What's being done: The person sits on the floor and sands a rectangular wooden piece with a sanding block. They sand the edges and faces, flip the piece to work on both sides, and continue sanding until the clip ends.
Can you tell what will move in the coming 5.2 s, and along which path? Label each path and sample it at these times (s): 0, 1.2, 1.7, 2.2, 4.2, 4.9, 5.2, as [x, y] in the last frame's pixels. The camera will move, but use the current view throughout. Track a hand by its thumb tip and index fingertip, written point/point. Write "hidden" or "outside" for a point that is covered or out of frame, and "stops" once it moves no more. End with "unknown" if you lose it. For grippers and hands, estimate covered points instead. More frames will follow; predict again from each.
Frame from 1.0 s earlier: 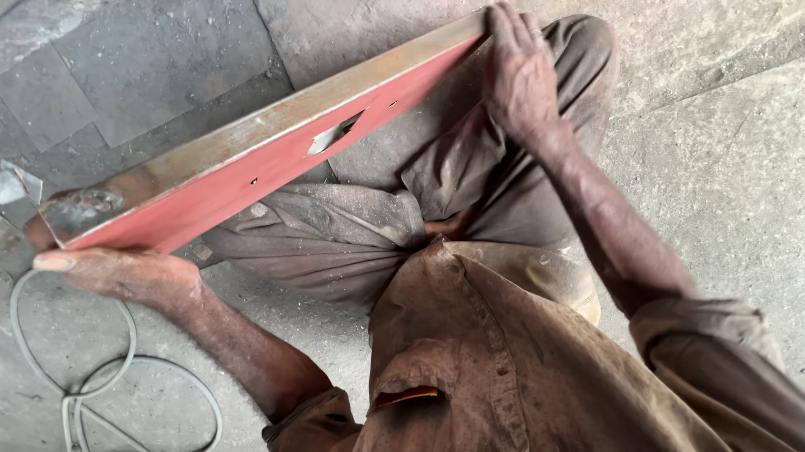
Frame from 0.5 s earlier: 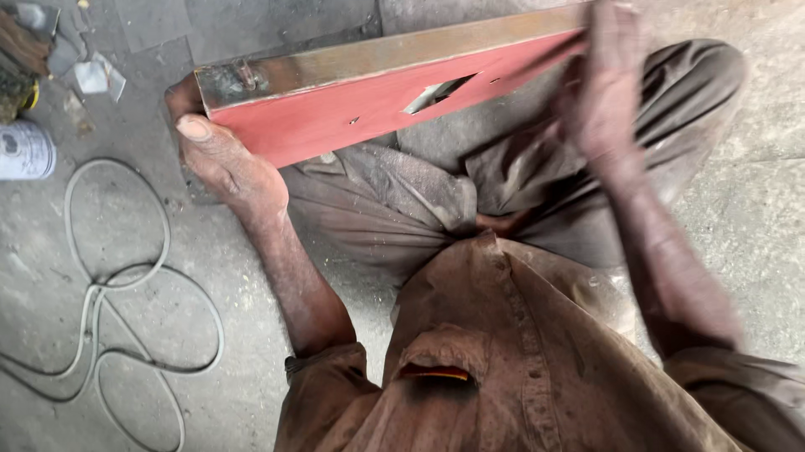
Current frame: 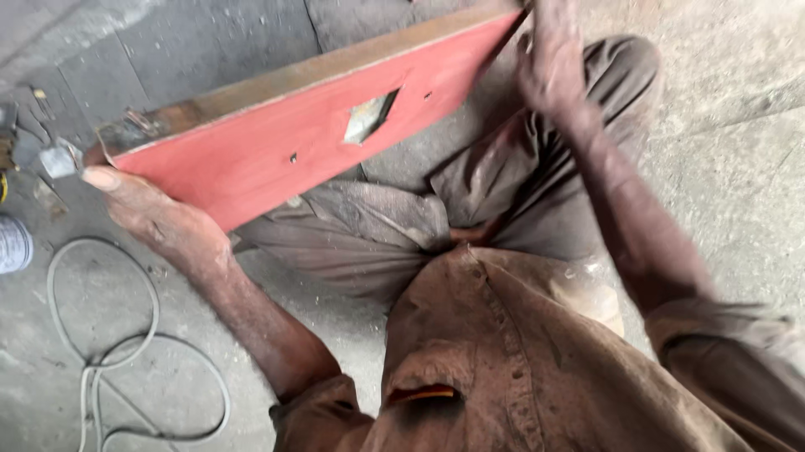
red-painted rectangular metal panel: [321, 126] [345, 94] [334, 124] outside [316, 126] [314, 119] [317, 155]
brown sandpaper pad: hidden [200, 42] outside hidden hidden outside [530, 66]
left hand: [95, 181]/[160, 192] [152, 97]/[203, 91] [131, 163]/[170, 153] [286, 126]/[304, 96] [119, 438]/outside [204, 119]/[187, 93] [192, 176]/[199, 168]
right hand: [504, 44]/outside [273, 161]/[254, 47] outside outside outside outside [538, 71]/[550, 35]

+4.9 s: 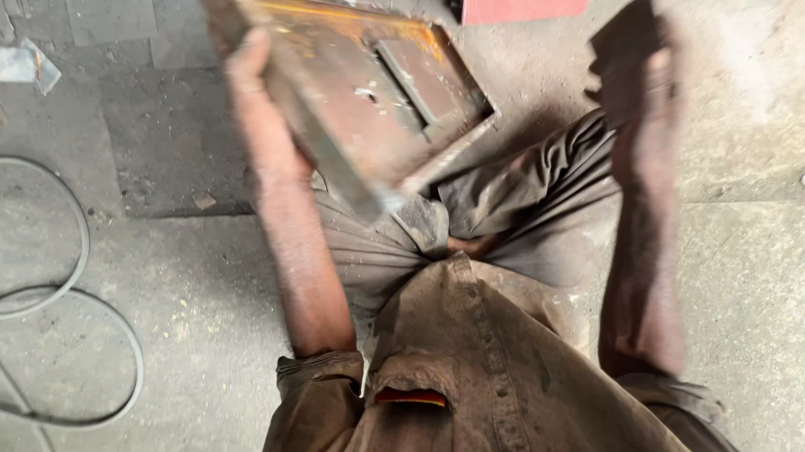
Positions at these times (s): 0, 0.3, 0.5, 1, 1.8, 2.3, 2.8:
red-painted rectangular metal panel: [358, 94] [339, 133] [343, 149] [349, 159] [349, 165] [368, 188] [370, 196]
brown sandpaper pad: [625, 56] [547, 112] [532, 116] [531, 112] [424, 175] [385, 239] [422, 171]
left hand: [263, 53]/[232, 29] [216, 111]/[208, 112] [229, 148]/[235, 148] [249, 184]/[256, 167] [260, 194]/[269, 174] [274, 199]/[280, 183] [287, 193]/[290, 179]
right hand: [668, 63]/[661, 19] [555, 117]/[567, 92] [535, 124]/[547, 98] [532, 127]/[544, 91] [444, 216]/[430, 175] [420, 214]/[404, 210] [431, 206]/[419, 177]

